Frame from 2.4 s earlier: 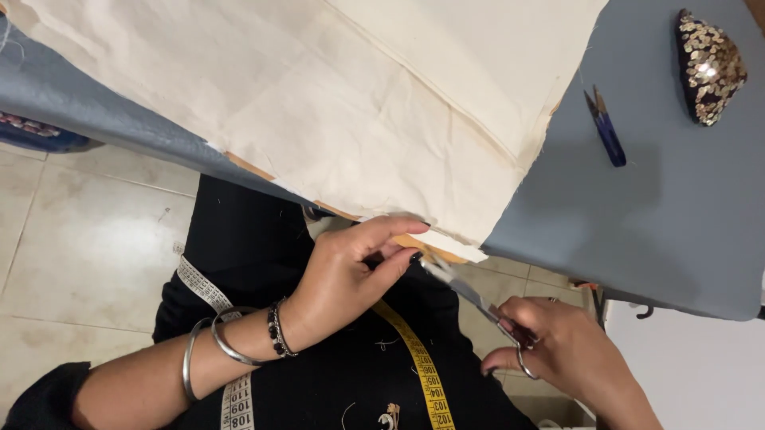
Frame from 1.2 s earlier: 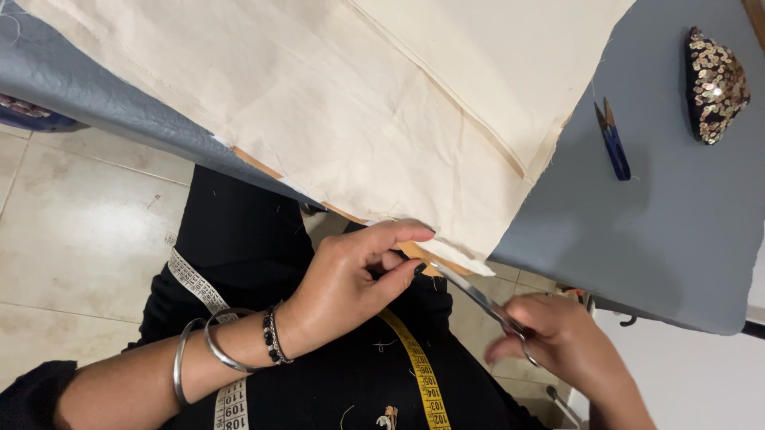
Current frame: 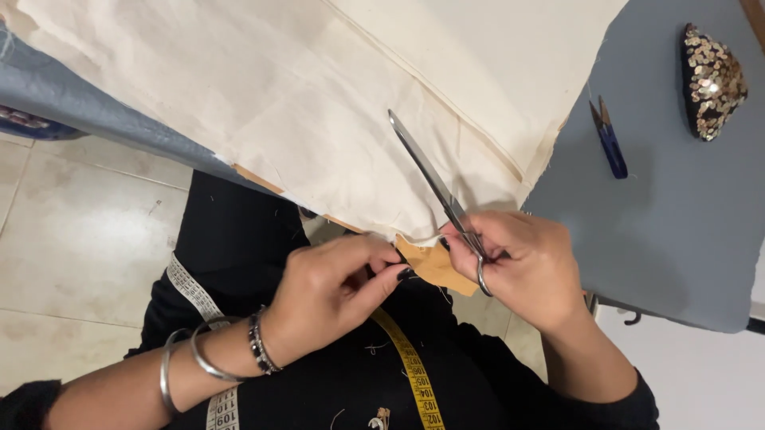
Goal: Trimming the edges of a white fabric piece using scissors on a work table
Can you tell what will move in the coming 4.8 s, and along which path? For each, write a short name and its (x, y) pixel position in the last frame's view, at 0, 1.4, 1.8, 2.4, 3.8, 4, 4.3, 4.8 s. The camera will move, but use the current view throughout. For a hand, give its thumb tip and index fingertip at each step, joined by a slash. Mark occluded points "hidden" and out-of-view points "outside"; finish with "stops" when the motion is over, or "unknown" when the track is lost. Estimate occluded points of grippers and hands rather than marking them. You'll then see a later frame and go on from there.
large metal scissors: (445, 201) (478, 300) (481, 303) (487, 304) (538, 322) (459, 246) (395, 217) (404, 204)
white fabric piece with orange edging: (368, 88) (369, 106) (368, 104) (368, 105) (368, 103) (366, 98) (350, 97) (349, 97)
left hand: (404, 273)/(400, 262) (403, 229)/(382, 258) (412, 234)/(393, 251) (412, 234)/(391, 250) (424, 241)/(412, 246) (399, 272)/(396, 267) (391, 261)/(387, 266) (387, 251)/(349, 281)
right hand: (449, 230)/(466, 244) (480, 347)/(506, 317) (484, 361)/(522, 326) (495, 347)/(533, 327) (510, 376)/(527, 332) (454, 295)/(469, 271) (414, 248)/(436, 260) (414, 233)/(448, 251)

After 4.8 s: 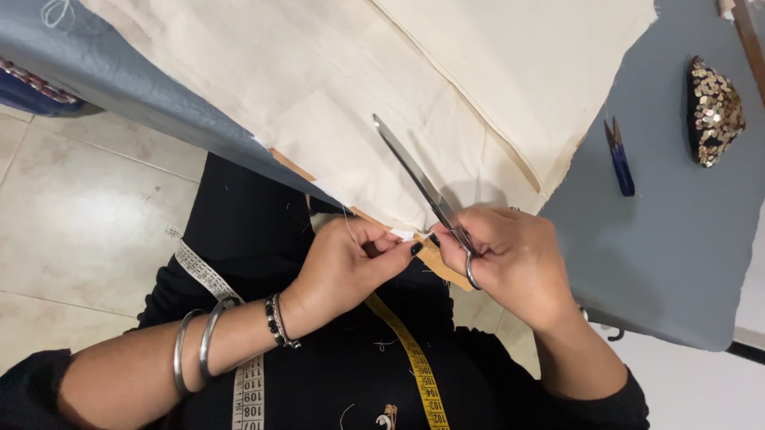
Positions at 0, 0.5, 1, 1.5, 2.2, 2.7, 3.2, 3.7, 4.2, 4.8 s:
large metal scissors: (435, 201) (493, 307) (476, 298) (476, 295) (444, 223) (442, 200) (526, 268) (474, 301) (474, 293) (444, 219)
right hand: (442, 230)/(476, 249) (473, 386)/(499, 320) (471, 353)/(515, 335) (473, 341)/(510, 323) (445, 259)/(478, 273) (444, 223)/(476, 246) (490, 354)/(514, 315) (467, 358)/(509, 340) (469, 340)/(508, 324) (439, 258)/(478, 276)

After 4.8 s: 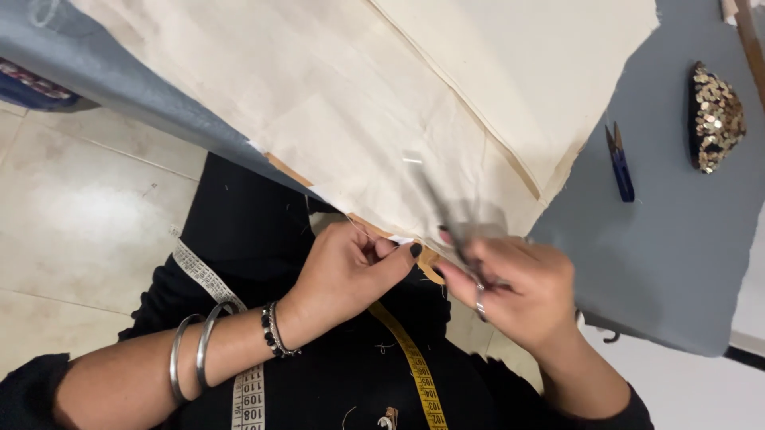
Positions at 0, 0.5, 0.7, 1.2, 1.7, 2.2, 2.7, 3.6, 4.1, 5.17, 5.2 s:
large metal scissors: (448, 227) (437, 195) (441, 198) (504, 243) (479, 309) (474, 297) (527, 280) (435, 193) (501, 280) (470, 296) (470, 294)
left hand: (417, 245)/(365, 280) (408, 249)/(366, 277) (413, 250)/(378, 274) (409, 242)/(368, 276) (407, 242)/(354, 277) (409, 242)/(354, 277) (414, 245)/(366, 282) (407, 242)/(362, 276) (406, 233)/(385, 272) (404, 237)/(350, 275) (404, 237)/(349, 274)
right hand: (443, 266)/(482, 286) (443, 222)/(463, 237) (440, 228)/(463, 239) (489, 311)/(504, 294) (472, 366)/(509, 344) (466, 347)/(513, 335) (483, 333)/(488, 288) (436, 223)/(448, 236) (462, 346)/(495, 310) (462, 334)/(505, 317) (462, 333)/(505, 317)

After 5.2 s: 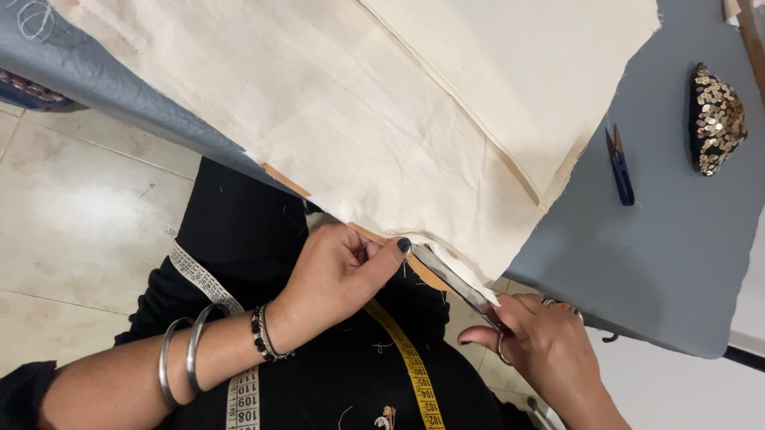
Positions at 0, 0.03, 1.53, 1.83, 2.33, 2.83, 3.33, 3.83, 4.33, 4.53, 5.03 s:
large metal scissors: (472, 299) (472, 297) (437, 190) (434, 195) (444, 183) (486, 202) (456, 299) (455, 296) (458, 293) (461, 286) (500, 309)
white fabric piece with orange edging: (388, 94) (388, 94) (389, 76) (414, 58) (425, 50) (421, 70) (402, 78) (393, 82) stops
left hand: (406, 243)/(351, 282) (406, 243)/(350, 281) (398, 248)/(377, 274) (399, 283)/(391, 260) (410, 259)/(408, 259) (411, 251)/(429, 240) (403, 249)/(420, 226) (399, 249)/(417, 226) (396, 248)/(415, 231) (395, 246)/(390, 256) (403, 257)/(410, 235)
right hand: (464, 338)/(508, 321) (464, 337)/(508, 321) (430, 234)/(435, 226) (431, 237)/(434, 228) (443, 233)/(445, 241) (457, 295)/(483, 255) (450, 360)/(497, 338) (449, 353)/(496, 332) (451, 340)/(497, 321) (463, 321)/(509, 322) (472, 349)/(488, 328)

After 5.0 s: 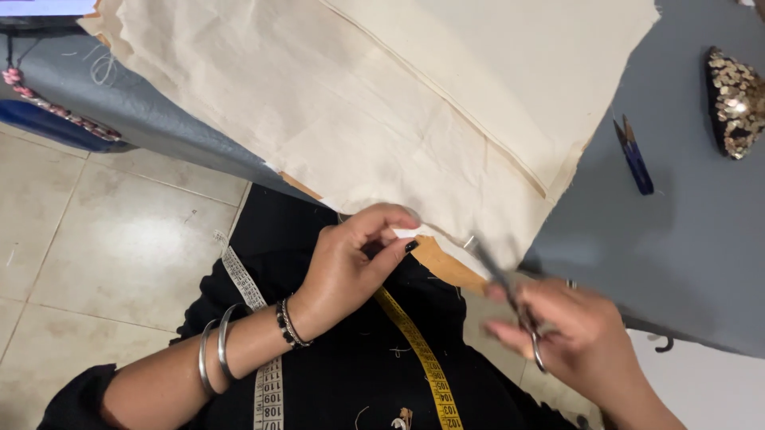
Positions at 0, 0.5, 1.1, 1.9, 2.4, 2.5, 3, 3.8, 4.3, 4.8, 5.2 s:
large metal scissors: (509, 293) (424, 203) (508, 245) (483, 292) (484, 291) (484, 290) (477, 285) (440, 222) (421, 194) (497, 258) (413, 245)
white fabric piece with orange edging: (387, 88) (382, 87) (384, 86) (376, 98) (380, 97) (379, 97) (379, 96) (379, 91) (382, 96) (375, 108) (380, 115)
left hand: (411, 246)/(415, 225) (408, 242)/(385, 236) (406, 240)/(419, 222) (401, 246)/(413, 227) (400, 247)/(415, 226) (400, 247)/(414, 227) (398, 247)/(414, 227) (396, 271)/(382, 271) (403, 254)/(393, 258) (395, 263)/(388, 269) (393, 261)/(396, 272)
right hand: (485, 334)/(499, 312) (428, 236)/(446, 240) (469, 315)/(500, 280) (479, 343)/(520, 321) (484, 341)/(528, 323) (482, 340)/(523, 319) (476, 324)/(510, 304) (447, 268)/(450, 252) (425, 228)/(440, 235) (458, 328)/(496, 297) (424, 272)/(432, 270)

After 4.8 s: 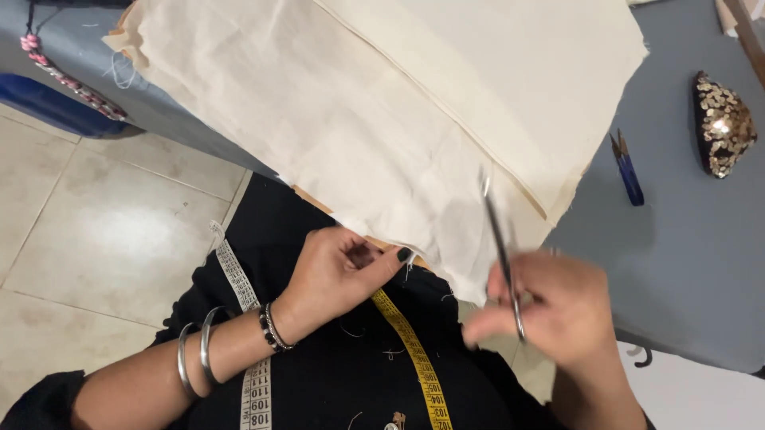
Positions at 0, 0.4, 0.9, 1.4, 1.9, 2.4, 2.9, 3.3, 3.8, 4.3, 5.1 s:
large metal scissors: (502, 253) (420, 238) (478, 293) (461, 312) (458, 295) (461, 291) (498, 327) (416, 221) (424, 208) (468, 314) (461, 287)
left hand: (401, 255)/(394, 261) (401, 252)/(401, 264) (404, 247)/(388, 279) (407, 239)/(406, 264) (408, 237)/(405, 266) (405, 235)/(402, 268) (409, 253)/(403, 272) (400, 253)/(394, 265) (399, 247)/(389, 260) (399, 236)/(367, 283) (393, 234)/(393, 267)
right hand: (462, 320)/(499, 291) (429, 265)/(438, 263) (451, 372)/(488, 327) (453, 370)/(499, 345) (449, 341)/(498, 328) (452, 326)/(499, 319) (482, 372)/(491, 321) (425, 245)/(438, 249) (425, 238)/(435, 237) (458, 382)/(492, 338) (459, 328)/(499, 315)

